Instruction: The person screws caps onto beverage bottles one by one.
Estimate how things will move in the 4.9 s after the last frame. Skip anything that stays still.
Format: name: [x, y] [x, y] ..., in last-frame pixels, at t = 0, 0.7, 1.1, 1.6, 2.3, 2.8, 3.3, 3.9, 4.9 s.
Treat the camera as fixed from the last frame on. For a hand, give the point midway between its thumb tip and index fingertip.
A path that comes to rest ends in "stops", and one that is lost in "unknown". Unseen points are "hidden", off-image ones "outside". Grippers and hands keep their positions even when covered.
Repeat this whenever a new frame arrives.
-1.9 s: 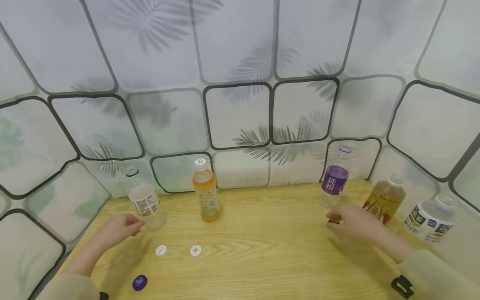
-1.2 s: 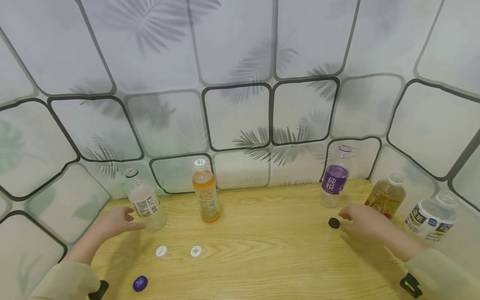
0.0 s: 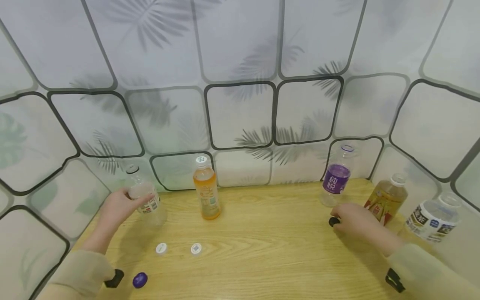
clear bottle with white label: [147, 199] [146, 200] [147, 198] [148, 199] [154, 197] [166, 199] [182, 203] [201, 209] [228, 220]
left hand: [145, 195] [143, 193] [143, 193] [144, 193] [153, 194] [167, 196] [182, 201] [204, 202] [233, 215]

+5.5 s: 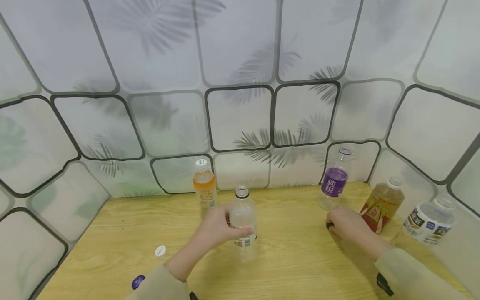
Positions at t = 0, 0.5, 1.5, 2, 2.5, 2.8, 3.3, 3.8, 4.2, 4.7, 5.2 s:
black bottle cap: [330, 225] [330, 225] [330, 225] [331, 224] [330, 223] [326, 223] [318, 223] [312, 223] [305, 220] [298, 213] [291, 212]
left hand: [248, 223] [257, 227] [257, 233] stops
right hand: [329, 229] [330, 229] [330, 229] [331, 228] [331, 225] [325, 225] [318, 226] [311, 227] [305, 224] [297, 219] [291, 218]

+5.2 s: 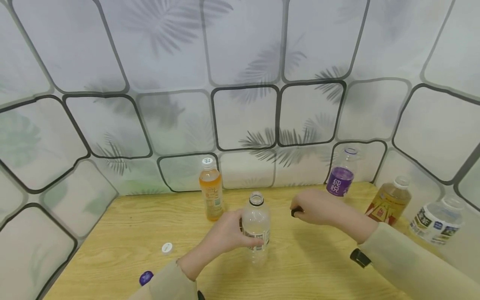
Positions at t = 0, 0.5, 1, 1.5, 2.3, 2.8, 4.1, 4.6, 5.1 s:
black bottle cap: [296, 211] [287, 208] [282, 201] [276, 191] [264, 187] [258, 191] [256, 197] stops
right hand: [296, 216] [286, 214] [279, 207] [272, 196] [263, 192] [255, 194] [254, 199] stops

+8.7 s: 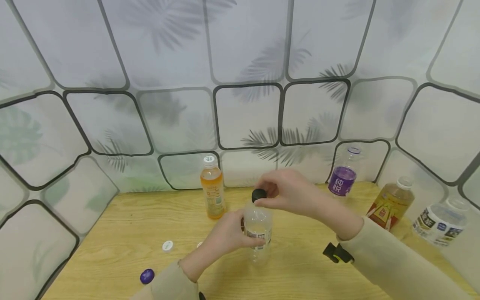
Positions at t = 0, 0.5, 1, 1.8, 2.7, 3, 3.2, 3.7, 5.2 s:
right hand: [257, 199] [255, 197] [255, 198] [260, 200] [255, 200] [261, 204] [261, 203] [259, 203] [260, 229]

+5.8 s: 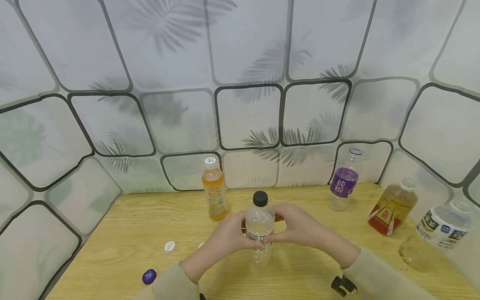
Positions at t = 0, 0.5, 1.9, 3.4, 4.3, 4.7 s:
clear bottle with white label: [260, 231] [260, 230] [254, 216] [247, 191] [243, 189] [242, 187]
black bottle cap: [260, 198] [259, 198] [253, 184] [250, 164] [242, 164] [241, 162]
left hand: [263, 232] [262, 231] [250, 218] [241, 195] [237, 195] [236, 196]
right hand: [260, 228] [260, 228] [256, 215] [249, 193] [246, 192] [244, 191]

